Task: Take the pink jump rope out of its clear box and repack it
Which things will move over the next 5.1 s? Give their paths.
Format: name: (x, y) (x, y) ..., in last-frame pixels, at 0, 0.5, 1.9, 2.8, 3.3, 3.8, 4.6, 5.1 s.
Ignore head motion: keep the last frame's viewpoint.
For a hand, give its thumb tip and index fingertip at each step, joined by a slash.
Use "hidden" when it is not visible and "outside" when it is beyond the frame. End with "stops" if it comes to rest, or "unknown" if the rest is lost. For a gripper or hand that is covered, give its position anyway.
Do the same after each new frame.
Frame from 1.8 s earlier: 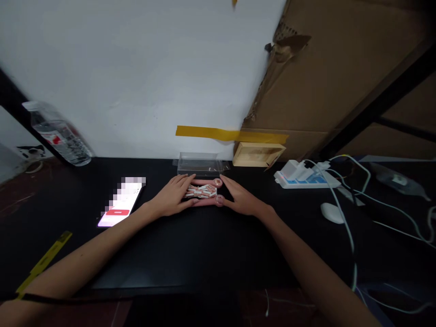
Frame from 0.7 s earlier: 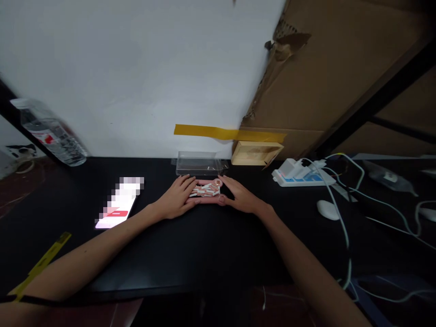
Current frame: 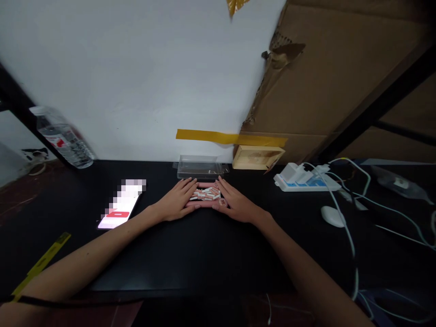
pink beaded jump rope: (206, 194) (207, 196) (231, 191) (221, 191) (220, 192) (208, 192) (206, 191) (202, 191)
clear plastic box: (199, 167) (199, 167) (188, 183) (195, 189) (194, 189) (194, 188) (196, 189) (197, 190)
left hand: (198, 205)/(201, 184) (200, 202)/(203, 183) (191, 188)/(190, 174) (201, 200)/(203, 180) unknown
right hand: (214, 206)/(214, 180) (208, 212)/(205, 185) (234, 206)/(232, 180) (227, 198)/(223, 181) (239, 204)/(234, 176) (223, 204)/(221, 180) (222, 204)/(218, 182) (221, 201)/(218, 183)

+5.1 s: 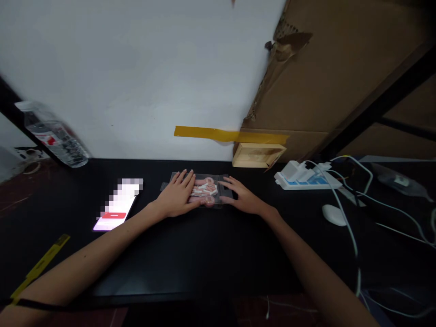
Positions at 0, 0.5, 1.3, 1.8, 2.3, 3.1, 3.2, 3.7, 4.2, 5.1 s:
clear plastic box: (196, 190) (195, 189) (195, 189) (193, 190) (194, 187) (193, 190) (193, 190) (202, 191) (209, 190) (209, 190)
left hand: (204, 201)/(198, 174) (202, 200)/(196, 175) (203, 204)/(198, 176) (203, 206)/(200, 178) (203, 204)/(199, 176) (201, 206)/(202, 178) (201, 205)/(201, 178) (194, 185)/(196, 179) (189, 194)/(194, 178) (189, 194)/(190, 181)
right hand: (221, 200)/(217, 182) (220, 203)/(220, 182) (221, 196)/(217, 186) (219, 197)/(219, 182) (221, 193)/(214, 184) (211, 207)/(215, 183) (212, 207)/(215, 184) (222, 194)/(220, 182) (226, 194)/(221, 181) (225, 197)/(221, 182)

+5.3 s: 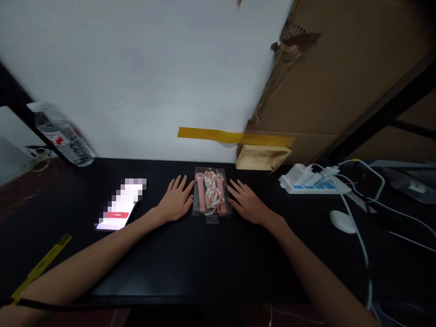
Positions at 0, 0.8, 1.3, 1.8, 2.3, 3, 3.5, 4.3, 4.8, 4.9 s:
pink beaded jump rope: (211, 193) (211, 193) (209, 193) (207, 195) (203, 191) (204, 190) (203, 190) (207, 195) (212, 193) (217, 191)
clear plastic box: (211, 193) (211, 193) (208, 193) (206, 195) (196, 190) (198, 189) (197, 189) (201, 193) (198, 192) (198, 190)
left hand: (191, 195)/(193, 182) (191, 195)/(193, 182) (196, 193)/(196, 182) (192, 186)/(199, 180) (202, 202)/(201, 180) (205, 196)/(204, 177) (205, 197)/(204, 178) (210, 203)/(207, 181) (207, 200)/(204, 178) (205, 198)/(203, 177)
right hand: (228, 199)/(224, 185) (228, 199)/(224, 185) (225, 202)/(226, 182) (228, 196)/(229, 181) (224, 207)/(220, 200) (224, 210)/(224, 187) (229, 203)/(227, 186) (223, 197)/(219, 192) (229, 193)/(229, 192) (234, 191)/(234, 191)

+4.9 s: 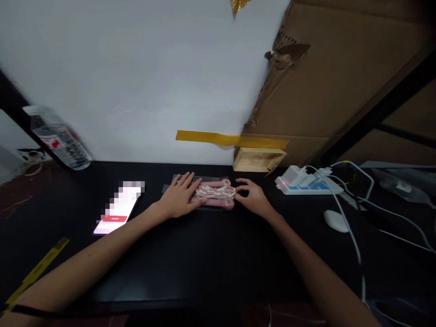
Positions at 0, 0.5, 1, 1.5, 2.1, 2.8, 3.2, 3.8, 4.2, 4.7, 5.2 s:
pink beaded jump rope: (215, 193) (220, 194) (220, 195) (221, 194) (226, 194) (239, 186) (241, 189) (206, 198) (213, 197) (209, 197) (206, 199)
clear plastic box: (196, 193) (196, 193) (196, 194) (195, 193) (195, 192) (200, 178) (194, 169) (198, 169) stops
left hand: (203, 200)/(201, 180) (203, 200)/(202, 180) (203, 201)/(202, 181) (202, 200)/(202, 179) (204, 205)/(202, 180) (193, 188)/(193, 180) (194, 188)/(189, 172) (196, 181)/(198, 172) (204, 206)/(205, 188) (198, 208)/(202, 187) (201, 212)/(207, 189)
right hand: (232, 193)/(232, 193) (233, 200)/(226, 183) (228, 209)/(223, 186) (231, 203)/(227, 185) (229, 208)/(226, 185) (237, 194)/(240, 181) (241, 200)/(244, 187) (208, 208)/(206, 187) (226, 215)/(222, 181) (227, 215)/(222, 183) (219, 216)/(218, 183)

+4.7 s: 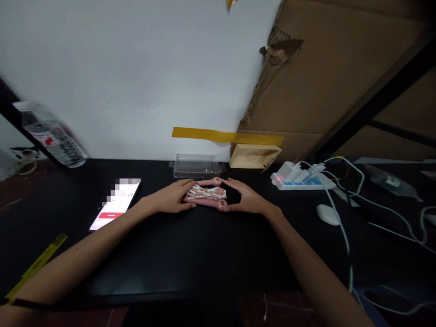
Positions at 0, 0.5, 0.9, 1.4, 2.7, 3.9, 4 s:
left hand: (194, 204)/(199, 183) (198, 208)/(203, 186) (198, 204)/(200, 181) (201, 202)/(201, 182) (203, 203)/(204, 179) (201, 197)/(217, 204) (203, 198)/(218, 206)
right hand: (223, 210)/(219, 179) (215, 211)/(214, 179) (216, 207)/(216, 179) stops

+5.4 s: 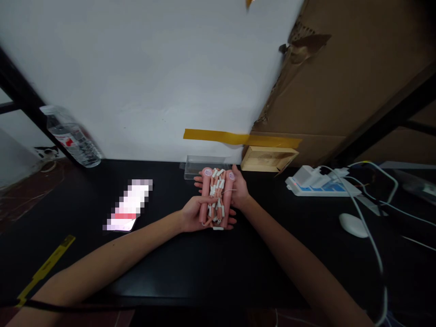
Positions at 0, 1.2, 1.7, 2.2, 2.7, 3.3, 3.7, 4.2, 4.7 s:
pink beaded jump rope: (217, 198) (217, 200) (216, 201) (216, 202) (217, 202) (216, 202) (213, 185) (217, 194) (218, 200)
left hand: (217, 199)/(231, 206) (216, 197)/(234, 207) (213, 196)/(232, 208) (215, 197)/(237, 208) (213, 197)/(237, 205) (214, 192)/(231, 205) (217, 191)/(217, 198) (213, 202)/(218, 190) (219, 213)/(220, 189)
right hand: (229, 164)/(201, 173) (229, 163)/(202, 173) (225, 166)/(202, 173) (231, 161)/(199, 174) (232, 161)/(199, 173) (233, 162)/(201, 171) (239, 159)/(219, 159) (226, 202)/(220, 188) (223, 210)/(219, 186)

